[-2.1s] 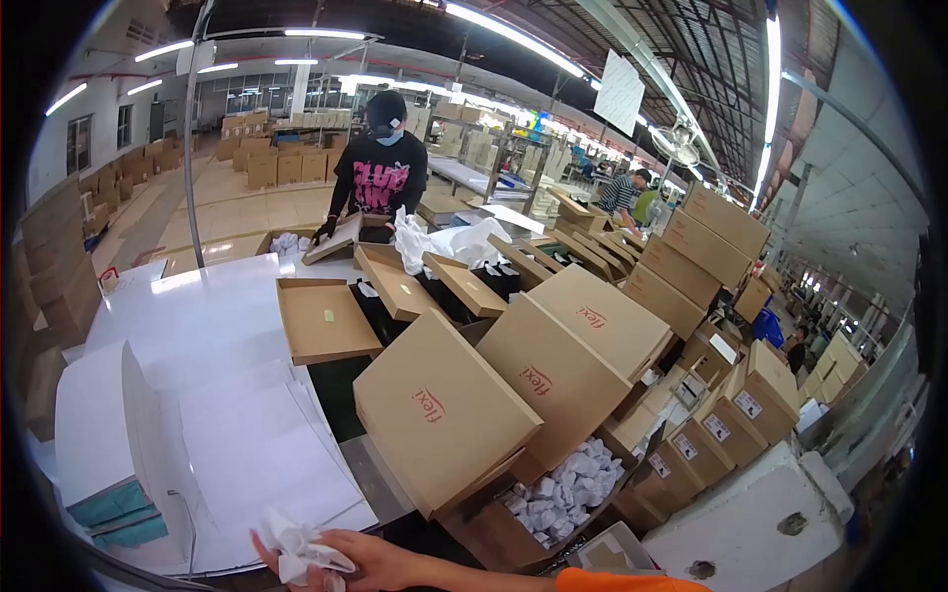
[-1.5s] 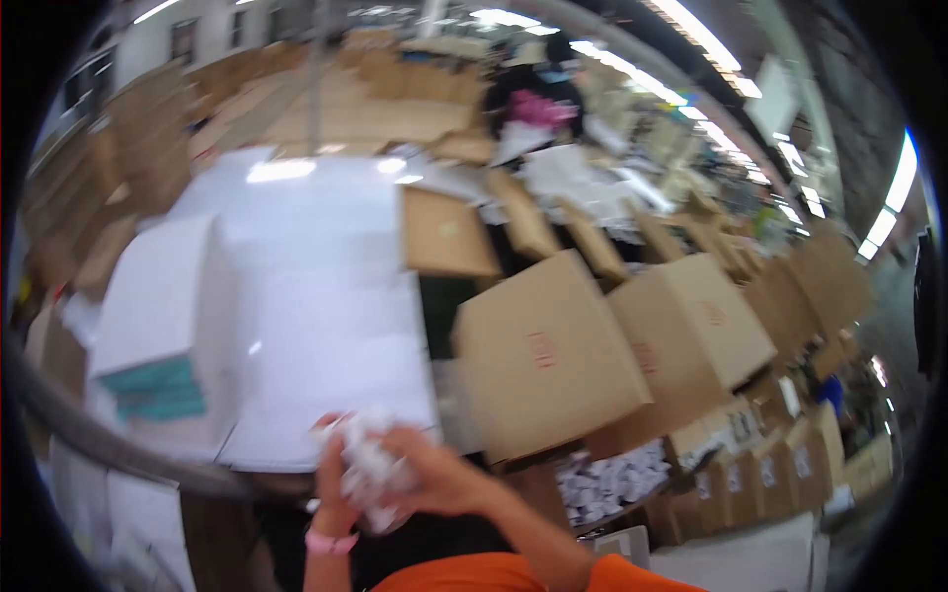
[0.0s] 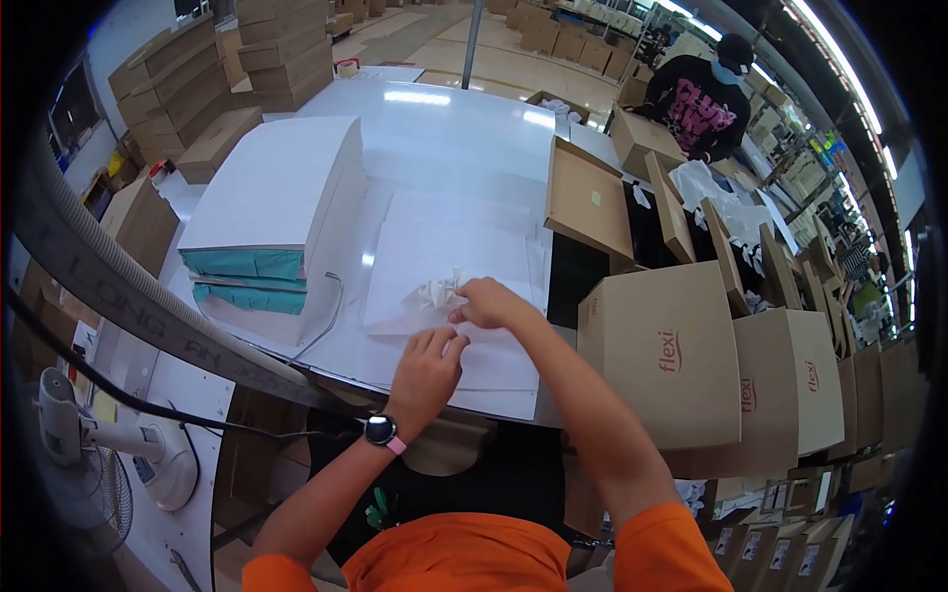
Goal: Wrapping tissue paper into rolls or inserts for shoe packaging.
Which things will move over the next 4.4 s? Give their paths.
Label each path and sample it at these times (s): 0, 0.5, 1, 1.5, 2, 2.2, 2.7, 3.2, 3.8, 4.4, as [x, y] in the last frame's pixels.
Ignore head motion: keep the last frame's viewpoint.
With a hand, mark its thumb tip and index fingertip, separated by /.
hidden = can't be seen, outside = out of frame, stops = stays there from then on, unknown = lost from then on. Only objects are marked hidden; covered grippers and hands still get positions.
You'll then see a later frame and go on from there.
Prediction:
small crumpled tissue wad: [441, 293] [457, 270] hidden hidden hidden hidden hidden hidden hidden hidden
smooth white tissue wrapper: [449, 289] [452, 288] [464, 293] [456, 343] [456, 322] [461, 308] [458, 295] [435, 384] [479, 423] [457, 418]
left hand: [455, 363]/[462, 343] [455, 317]/[465, 279] [453, 303]/[458, 279] [445, 364]/[448, 322] [446, 320]/[447, 315] [458, 291]/[462, 280] [460, 304]/[459, 276] [443, 410]/[443, 373] [460, 390]/[489, 403] [452, 430]/[468, 419]
right hand: [452, 322]/[455, 299] [470, 289]/[475, 270] [476, 314]/[472, 277] [468, 363]/[463, 328] [465, 348]/[461, 309] [469, 325]/[466, 297] [469, 313]/[468, 283] [445, 414]/[436, 403] [486, 492]/[489, 451] [467, 481]/[496, 401]

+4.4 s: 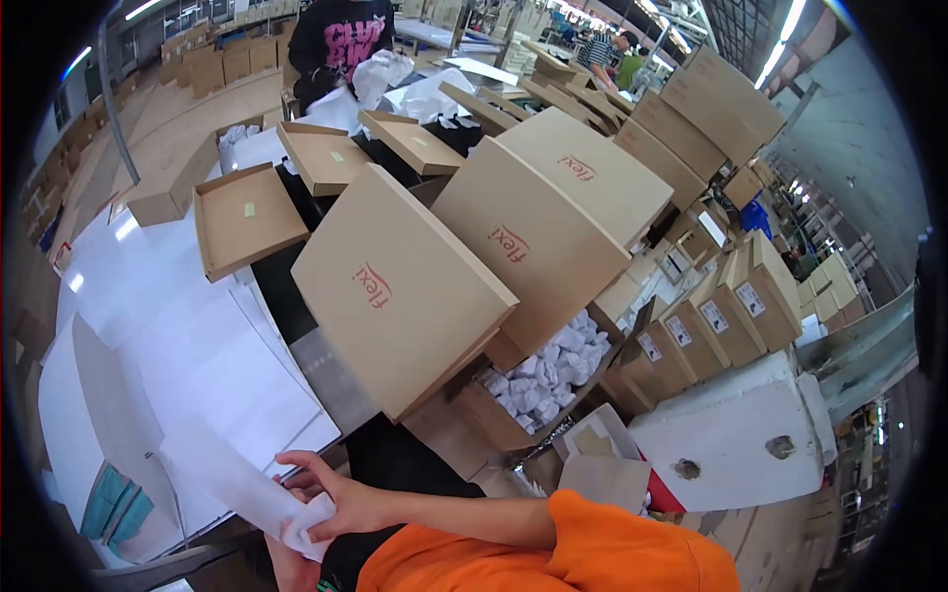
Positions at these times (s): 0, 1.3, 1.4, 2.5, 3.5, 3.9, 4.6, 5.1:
smooth white tissue wrapper: [267, 500] [396, 533] [398, 534] [393, 522] [387, 501] [382, 510] [379, 514] [382, 485]
left hand: [275, 511]/[288, 487] [369, 539]/[373, 505] [370, 539]/[374, 505] [351, 553]/[330, 521] [354, 536]/[307, 508] [382, 546]/[293, 503] [349, 526]/[315, 492] [208, 590]/[204, 494]
right hand: [316, 540]/[278, 462] [354, 523]/[311, 517] [356, 524]/[311, 516] [379, 548]/[323, 496] [346, 528]/[318, 501] [358, 545]/[302, 490] [324, 484]/[331, 504] [356, 523]/[306, 471]

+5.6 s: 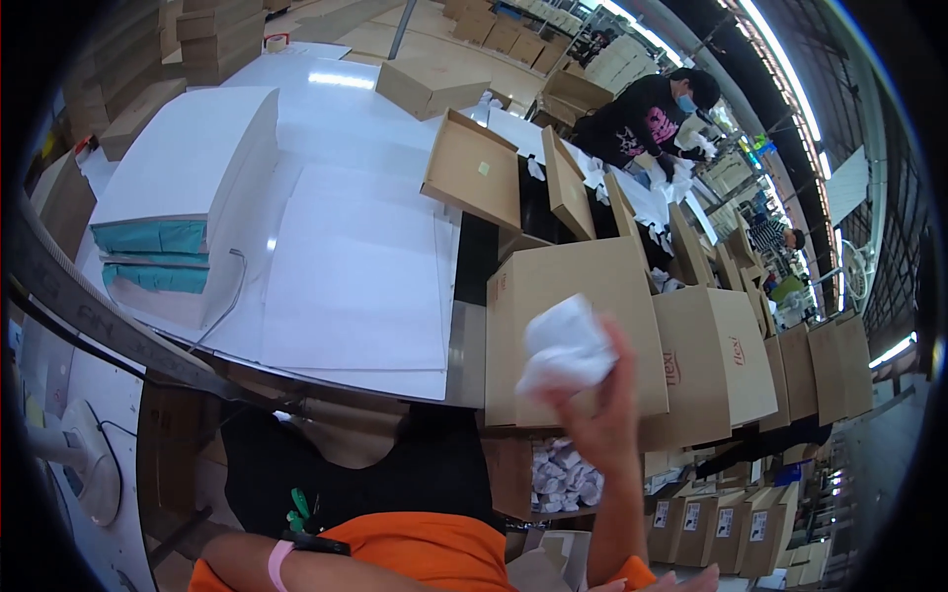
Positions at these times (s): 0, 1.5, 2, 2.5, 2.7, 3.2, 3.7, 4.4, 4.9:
smooth white tissue wrapper: [566, 348] [580, 186] stops
wrinkled white tissue wrapper: hidden hidden hidden [553, 491] [514, 502] [407, 475] [371, 475] [385, 451] [360, 446]
crumpled off-white stuffing paper: hidden hidden hidden hidden hidden hidden hidden [416, 432] [391, 437]
left hand: outside/[617, 475] [253, 460]/[246, 437] [223, 446]/[211, 426] [314, 459]/[310, 439] [497, 514]/[490, 461] [373, 454]/[385, 431] [373, 469]/[344, 423] [332, 436]/[347, 424] [384, 450]/[382, 434]
right hand: [553, 395]/[606, 324] [473, 492]/[479, 478] [554, 490]/[568, 492] [548, 490]/[556, 488] [522, 519]/[535, 507] [456, 488]/[475, 458] [394, 492]/[384, 450] [429, 439]/[422, 427] [401, 438]/[410, 412]

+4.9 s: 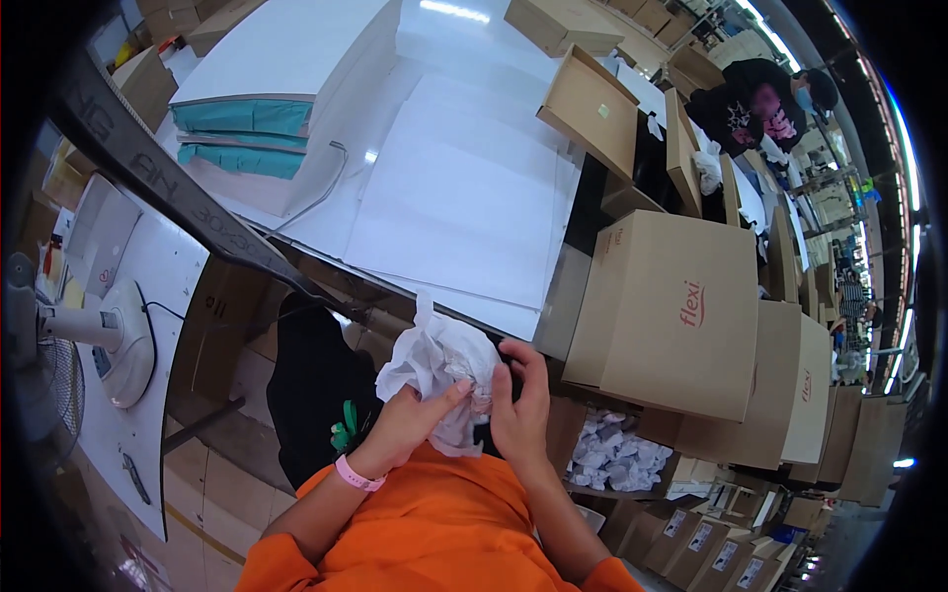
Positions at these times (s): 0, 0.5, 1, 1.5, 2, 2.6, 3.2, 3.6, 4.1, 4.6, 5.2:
wrinkled white tissue wrapper: [436, 373] [458, 344] [501, 231] [462, 216] [468, 222] stops
crumpled off-white stuffing paper: [471, 370] [546, 346] [547, 297] [526, 332] [474, 363] [469, 363] [457, 366] [458, 396] [453, 386] [464, 348] [489, 386]
left hand: [462, 383]/[461, 365] [443, 306]/[434, 275] [465, 174]/[446, 149] [479, 265]/[491, 228] [476, 362]/[479, 344] [453, 359]/[443, 331] [455, 374]/[447, 343] [454, 406]/[445, 364] [414, 383]/[406, 363] [434, 373]/[415, 324] [443, 389]/[448, 373]
right hand: [483, 374]/[498, 348] [548, 339]/[539, 325] [554, 298]/[539, 285] [542, 336]/[545, 323] [507, 348]/[500, 334] [480, 355]/[489, 333] [487, 354]/[484, 349] [500, 341]/[504, 359] [537, 336]/[565, 354] [484, 373]/[502, 329] [512, 370]/[501, 361]

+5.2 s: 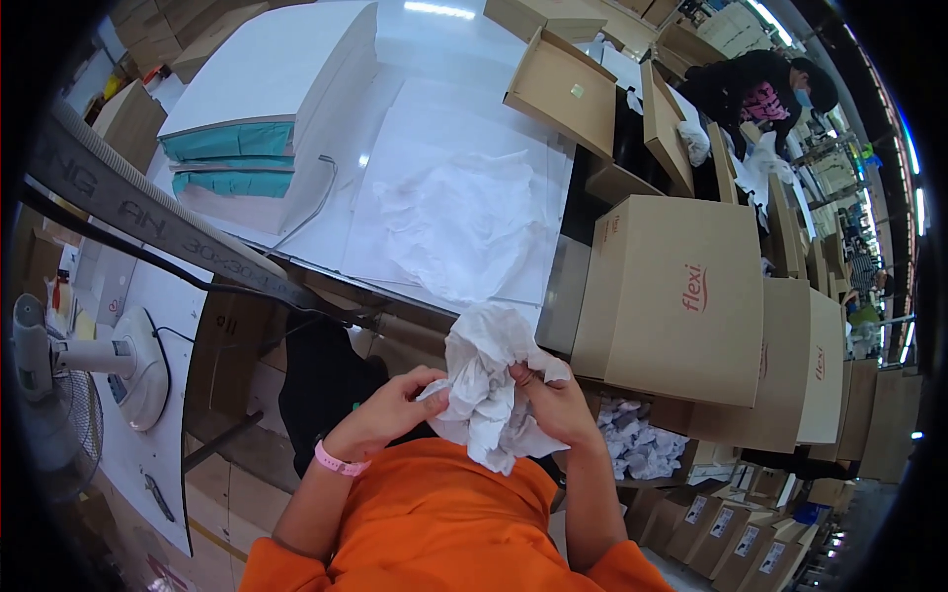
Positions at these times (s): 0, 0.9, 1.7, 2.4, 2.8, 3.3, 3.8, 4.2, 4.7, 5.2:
crumpled off-white stuffing paper: [492, 385] [448, 356] [431, 370] [439, 389] [447, 395] [445, 408] [468, 388] [465, 377] [486, 402] [453, 390]
left hand: [446, 390]/[452, 374] [410, 345]/[428, 339] [387, 330]/[387, 309] [460, 417]/[449, 360] [440, 391]/[445, 389] [427, 377]/[418, 389] [408, 349]/[426, 343] [448, 404]/[445, 356] [412, 383]/[416, 348] [410, 367]/[427, 349]
right hand: [512, 368]/[502, 359] [500, 381]/[496, 367] [617, 423]/[593, 372] [470, 392]/[480, 347] [516, 365]/[514, 352] [551, 343]/[547, 327] [533, 360]/[542, 343] [509, 399]/[523, 372] [606, 349]/[581, 335] [471, 454]/[436, 419]

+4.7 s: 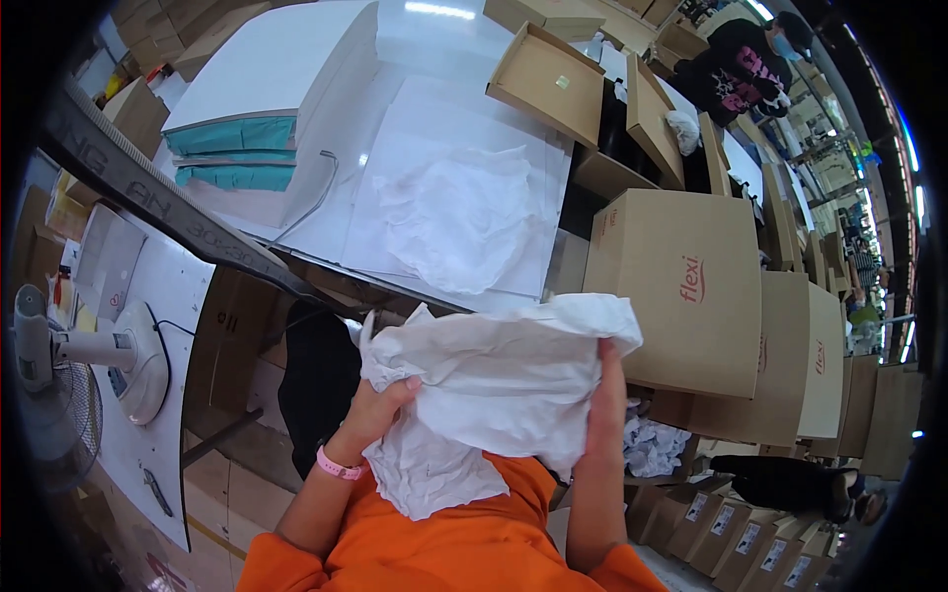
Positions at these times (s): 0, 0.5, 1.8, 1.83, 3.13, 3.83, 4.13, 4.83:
crumpled off-white stuffing paper: [486, 392] [452, 380] [429, 319] [439, 321] [523, 321] [517, 351] [528, 349] [521, 295]
left hand: [412, 373]/[415, 338] [409, 357]/[427, 340] [406, 343]/[425, 319] [405, 338]/[428, 318] [484, 394]/[473, 341] [532, 387]/[497, 322] [492, 412]/[484, 312] [500, 309]/[471, 244]
right hand: [606, 339]/[581, 326] [471, 445]/[436, 408] [408, 83]/[409, 72] [452, 130]/[446, 121] [523, 388]/[538, 339] [558, 365]/[543, 325] [555, 347]/[549, 319] [535, 321]/[557, 262]

